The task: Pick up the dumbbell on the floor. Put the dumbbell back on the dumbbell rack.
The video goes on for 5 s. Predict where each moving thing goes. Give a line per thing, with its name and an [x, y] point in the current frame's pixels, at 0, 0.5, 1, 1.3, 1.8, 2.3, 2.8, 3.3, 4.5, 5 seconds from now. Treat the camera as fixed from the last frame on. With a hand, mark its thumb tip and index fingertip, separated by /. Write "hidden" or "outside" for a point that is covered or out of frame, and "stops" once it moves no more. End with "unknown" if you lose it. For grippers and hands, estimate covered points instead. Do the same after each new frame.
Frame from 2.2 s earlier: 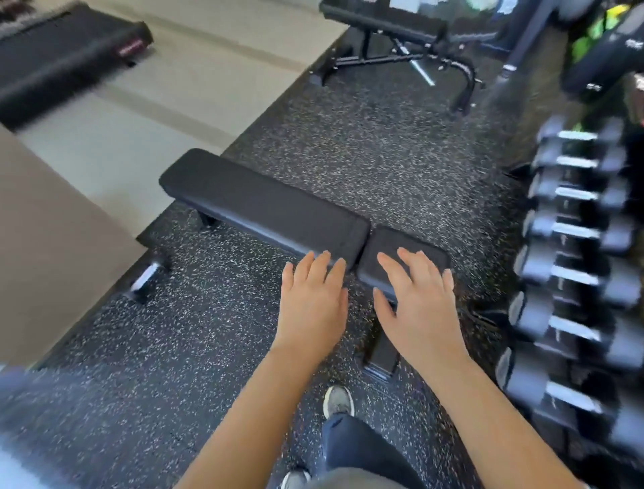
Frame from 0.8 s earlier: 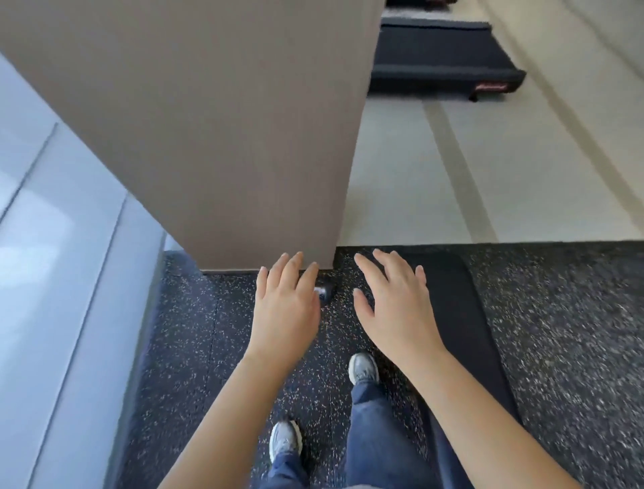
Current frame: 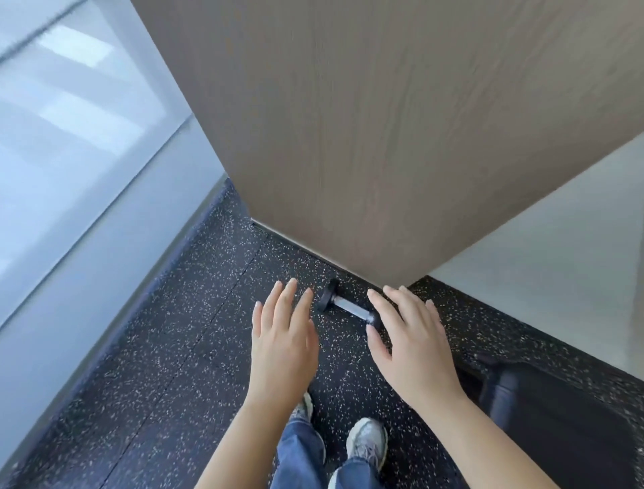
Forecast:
small black dumbbell with chrome handle: [353, 309] [353, 309] [353, 309] [353, 309] [355, 309] [354, 313] [350, 335] [347, 328] hidden hidden
left hand: [304, 329]/[305, 296] [328, 316]/[326, 300] [330, 314]/[325, 301] [325, 311]/[321, 297] [328, 305]/[326, 289] [330, 305]/[330, 288] [328, 306]/[330, 292] [317, 289]/[316, 269] unknown
right hand: [370, 328]/[373, 295] [351, 314]/[352, 296] [349, 310]/[350, 294] [343, 308]/[342, 291] [338, 309]/[337, 290] [341, 310]/[336, 293] [340, 334]/[334, 307] [333, 330]/[320, 284] unknown

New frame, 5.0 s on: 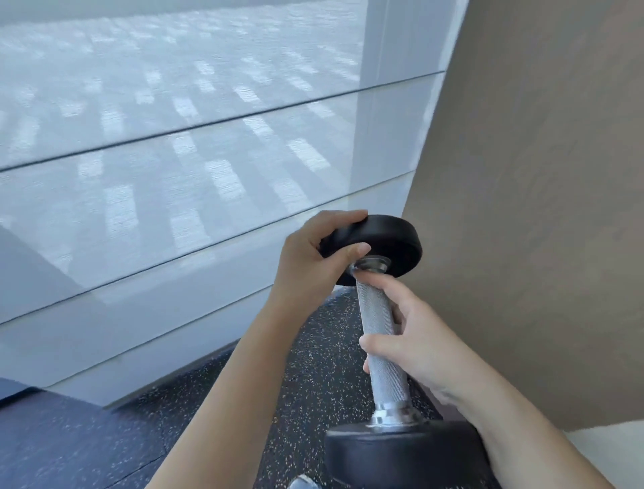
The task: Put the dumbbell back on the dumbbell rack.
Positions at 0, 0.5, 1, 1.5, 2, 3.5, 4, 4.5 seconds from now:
small black dumbbell with chrome handle: [383, 345] [226, 277] [111, 260] outside hidden hidden hidden hidden
left hand: [368, 247]/[370, 213] [209, 222]/[191, 188] [40, 253]/outside outside unknown
right hand: [356, 338]/[347, 268] [230, 295]/[201, 240] [129, 302]/[45, 273] outside unknown

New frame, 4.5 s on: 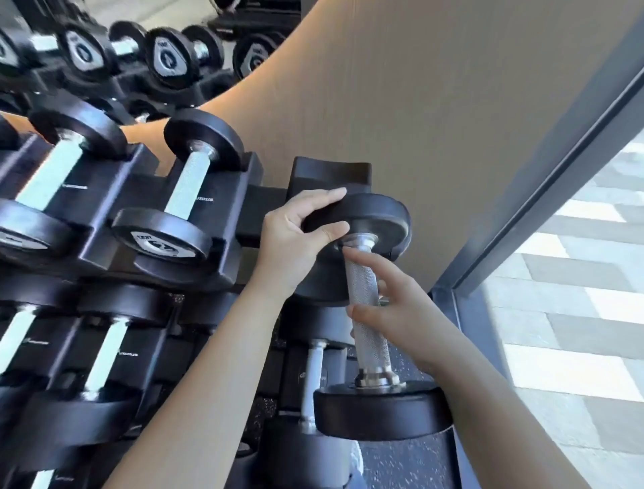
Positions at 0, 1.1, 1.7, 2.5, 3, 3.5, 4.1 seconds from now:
small black dumbbell with chrome handle: [367, 313] [327, 193] [320, 189] [312, 200] [316, 202] [315, 205] [307, 218]
left hand: [348, 226]/[349, 187] [320, 138]/[326, 121] [304, 198]/[307, 169] [302, 252]/[305, 220] [300, 250]/[305, 222] [298, 253]/[300, 222] [267, 347]/[268, 307]
right hand: [346, 307]/[336, 247] [315, 197]/[318, 160] [316, 212]/[316, 177] [327, 254]/[324, 224] [341, 260]/[342, 235] [344, 260]/[343, 230] [316, 348]/[328, 301]

